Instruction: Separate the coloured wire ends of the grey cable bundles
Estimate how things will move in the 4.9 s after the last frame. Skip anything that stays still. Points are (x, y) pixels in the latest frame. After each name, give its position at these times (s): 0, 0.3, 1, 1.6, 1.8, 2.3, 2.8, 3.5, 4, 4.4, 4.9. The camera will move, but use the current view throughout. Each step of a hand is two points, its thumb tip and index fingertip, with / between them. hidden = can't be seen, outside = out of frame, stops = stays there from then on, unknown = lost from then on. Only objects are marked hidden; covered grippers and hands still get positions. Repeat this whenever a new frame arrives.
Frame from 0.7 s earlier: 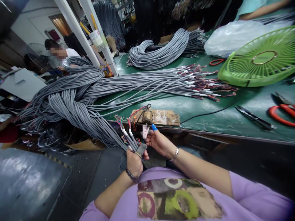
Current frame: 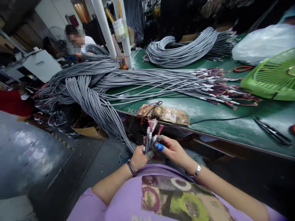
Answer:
grey cable bundle with coloured wire ends: (149, 142) (152, 149) (125, 151) (140, 142) (138, 140) (145, 139) (141, 136) (142, 138) (146, 138) (138, 137) (135, 137)
left hand: (160, 153)/(159, 156) (163, 162)/(162, 162) (138, 155)/(141, 153) (154, 151)/(154, 149) (152, 148)/(151, 152) (155, 149)/(152, 152) (152, 143)/(151, 147) (154, 144)/(151, 149) (156, 147)/(153, 151) (152, 143)/(150, 147) (149, 141)/(147, 145)
right hand: (156, 145)/(154, 146) (158, 153)/(159, 155) (158, 169)/(155, 169) (149, 161)/(149, 162) (149, 158)/(149, 159) (149, 145)/(154, 147) (151, 139)/(154, 142) (149, 141)/(153, 142) (150, 141)/(153, 144) (158, 131)/(158, 137) (151, 143)/(156, 146)

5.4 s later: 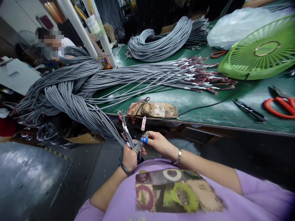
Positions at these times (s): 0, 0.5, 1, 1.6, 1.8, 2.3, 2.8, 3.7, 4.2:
grey cable bundle with coloured wire ends: (130, 139) (135, 139) (128, 139) (132, 140) (131, 140) (136, 140) (129, 138) (131, 138) (131, 131)
left hand: (143, 141)/(142, 147) (147, 144)/(146, 150) (142, 141)/(141, 145) (144, 143)/(144, 149) (143, 142)/(143, 148) (148, 146)/(146, 152) (143, 142)/(140, 147) (144, 141)/(142, 147) (141, 140)/(139, 142)
right hand: (141, 138)/(145, 141) (141, 140)/(144, 142) (142, 139)/(146, 141) (139, 142)/(144, 143) (141, 141)/(145, 142) (142, 139)/(146, 140) (148, 129)/(147, 133) (143, 139)/(146, 141) (146, 121)/(144, 128)

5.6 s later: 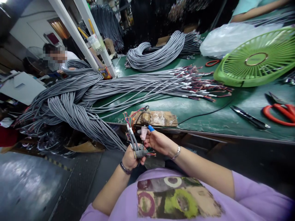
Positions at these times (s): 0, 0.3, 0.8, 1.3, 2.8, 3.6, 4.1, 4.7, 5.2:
left hand: (146, 150)/(144, 153) (145, 146)/(143, 150) (146, 144)/(144, 147) (146, 149)/(144, 152) (142, 144)/(141, 147) (144, 143)/(143, 149) (146, 150)/(146, 156) stops
right hand: (147, 127)/(143, 134) (146, 128)/(144, 135) (146, 125)/(144, 134) (144, 128)/(141, 132) (145, 127)/(142, 133) (144, 125)/(141, 131) (143, 148)/(146, 148) (148, 149)/(150, 149) (143, 148)/(147, 149)

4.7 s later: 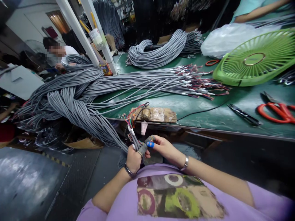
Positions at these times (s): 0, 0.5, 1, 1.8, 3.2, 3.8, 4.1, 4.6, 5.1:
grey cable bundle with coloured wire ends: (135, 141) (133, 141) (129, 139) (134, 132) (132, 134) (130, 139) (136, 140) (130, 142) (127, 142)
left hand: (147, 144)/(147, 148) (145, 145)/(146, 150) (143, 143)/(144, 147) (145, 138)/(145, 141) (146, 139)/(145, 142) (144, 143)/(144, 148) (148, 146)/(147, 152) (142, 142)/(142, 148) (140, 142)/(139, 145)
right hand: (148, 143)/(150, 144) (143, 142)/(147, 144) (152, 126)/(149, 133) (145, 120)/(141, 127) (144, 123)/(144, 130) (146, 139)/(147, 142) (142, 144)/(146, 144) (142, 141)/(147, 143) (150, 126)/(148, 135)

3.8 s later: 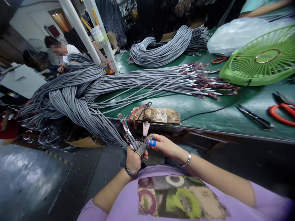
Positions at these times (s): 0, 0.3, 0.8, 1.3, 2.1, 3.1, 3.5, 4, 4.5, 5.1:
grey cable bundle with coloured wire ends: (132, 140) (138, 141) (131, 142) (129, 143) (133, 136) (131, 140) (131, 137) (131, 137) (129, 140) (131, 137)
left hand: (146, 144)/(146, 150) (150, 147)/(149, 153) (144, 143)/(144, 149) (142, 143)/(141, 146) (146, 139)/(146, 142) (146, 141)/(145, 144) (146, 140)/(146, 144) (146, 140)/(146, 143) (145, 143)/(145, 147) (145, 140)/(145, 143)
right hand: (148, 140)/(149, 143) (144, 145)/(148, 145) (144, 142)/(149, 144) (152, 127)/(150, 135) (148, 121)/(145, 129) (150, 123)/(144, 129) (148, 121)/(143, 127) (147, 121)/(144, 128) (148, 123)/(144, 128) (147, 120)/(143, 126)

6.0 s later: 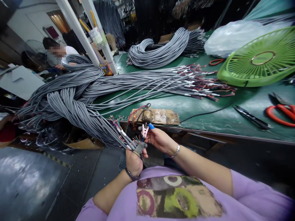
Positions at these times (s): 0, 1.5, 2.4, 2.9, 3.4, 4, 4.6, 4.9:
grey cable bundle with coloured wire ends: (129, 142) (139, 144) (129, 142) (130, 138) (131, 139) (129, 140) (130, 139) (128, 143)
left hand: (142, 142)/(143, 145) (150, 150)/(149, 156) (144, 145)/(145, 149) (144, 141)/(144, 143) (145, 142)/(145, 146) (143, 141)/(143, 145) (144, 141)/(144, 145) (143, 144)/(142, 148)
right hand: (148, 124)/(143, 131) (144, 148)/(148, 148) (150, 127)/(148, 135) (149, 123)/(143, 133) (149, 122)/(142, 130) (146, 125)/(144, 131) (146, 122)/(143, 130) (149, 124)/(144, 134)

